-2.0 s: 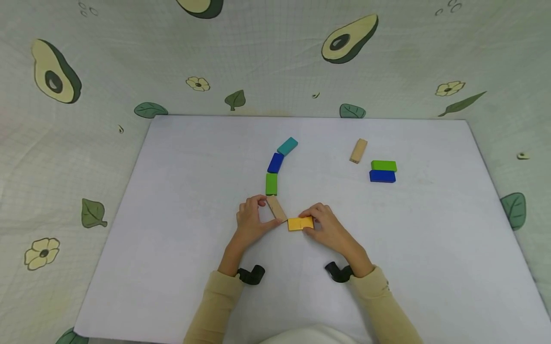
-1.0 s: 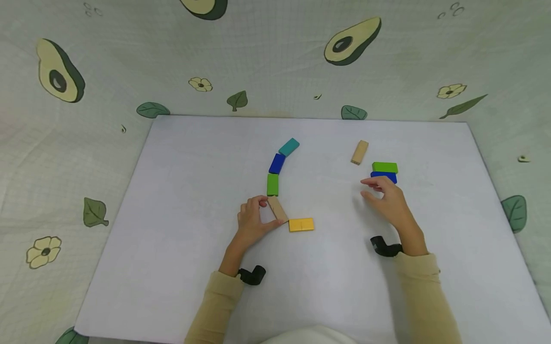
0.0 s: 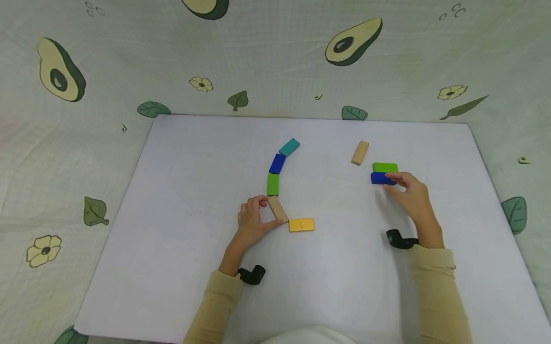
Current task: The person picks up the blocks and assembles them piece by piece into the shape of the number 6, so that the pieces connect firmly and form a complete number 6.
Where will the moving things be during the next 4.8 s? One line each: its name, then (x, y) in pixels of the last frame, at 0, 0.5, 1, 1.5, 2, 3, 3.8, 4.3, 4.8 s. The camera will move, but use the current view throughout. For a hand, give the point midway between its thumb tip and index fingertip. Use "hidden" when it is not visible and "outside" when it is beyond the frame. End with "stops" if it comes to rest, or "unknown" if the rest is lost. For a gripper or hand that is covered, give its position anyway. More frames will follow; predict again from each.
blue block: (384, 179) (384, 179) (384, 178) (383, 179) (382, 181) (378, 185) (370, 193) (365, 200) (356, 202)
right hand: (391, 180) (394, 178) (390, 179) (387, 181) (387, 182) (383, 186) (376, 194) (370, 199) (361, 200)

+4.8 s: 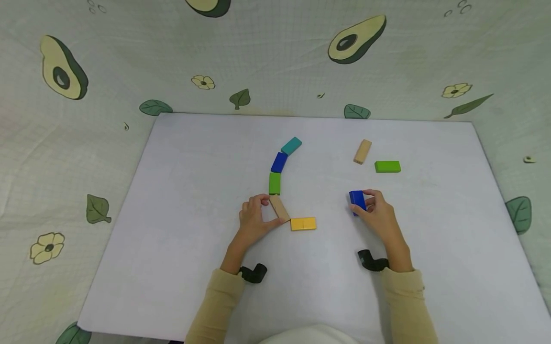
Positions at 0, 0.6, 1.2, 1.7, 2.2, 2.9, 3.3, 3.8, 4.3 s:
blue block: (358, 202) (344, 205) (333, 207) (330, 207) (325, 211) stops
right hand: (363, 199) (346, 202) (333, 205) stops

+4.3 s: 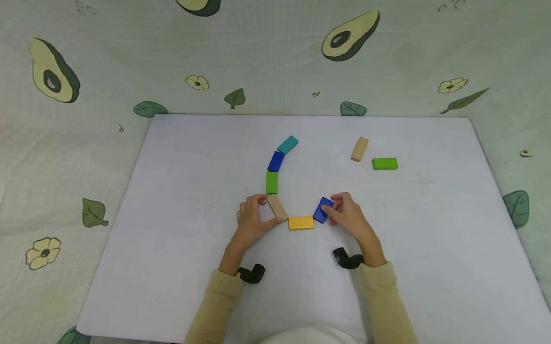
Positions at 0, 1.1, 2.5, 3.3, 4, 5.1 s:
green block: (385, 163) (385, 163) (385, 163) (383, 165) (360, 174) (327, 183)
right hand: (332, 205) (385, 167) (393, 165) (391, 167) (368, 179) (334, 187)

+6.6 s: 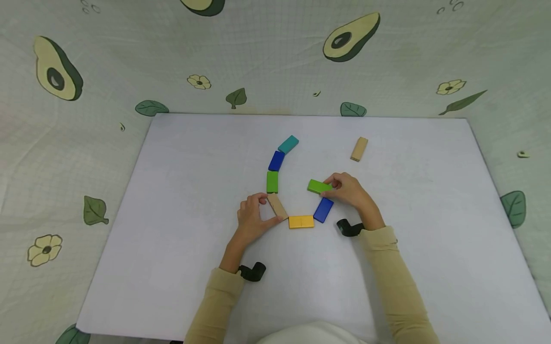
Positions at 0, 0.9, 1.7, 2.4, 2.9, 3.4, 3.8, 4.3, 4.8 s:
right hand: (327, 190) (332, 189) (331, 189) (331, 188) (340, 176) (363, 156) (373, 147) (367, 141) (363, 144)

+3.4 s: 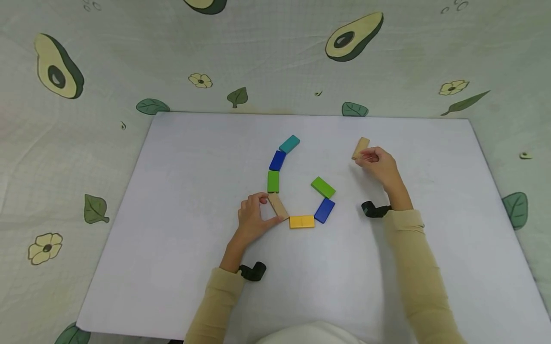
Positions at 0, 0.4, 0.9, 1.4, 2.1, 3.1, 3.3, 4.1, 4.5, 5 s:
plain wooden block: (361, 148) (361, 148) (361, 148) (358, 150) (354, 149) (337, 160) (326, 162) (296, 176) stops
right hand: (365, 156) (374, 147) (368, 141) (365, 145) (365, 149) (349, 160) (339, 163) (305, 174) stops

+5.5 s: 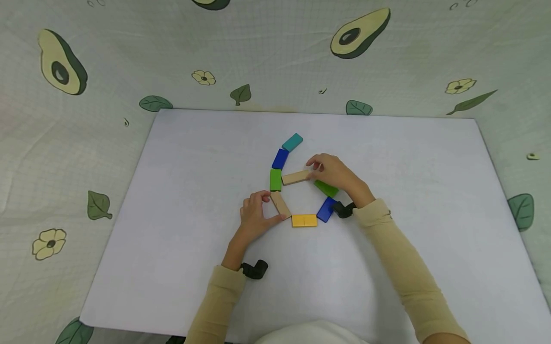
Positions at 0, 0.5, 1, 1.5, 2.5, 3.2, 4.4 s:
right hand: (310, 171) (326, 173) (333, 185) (332, 188) (329, 184) (328, 185) (337, 187)

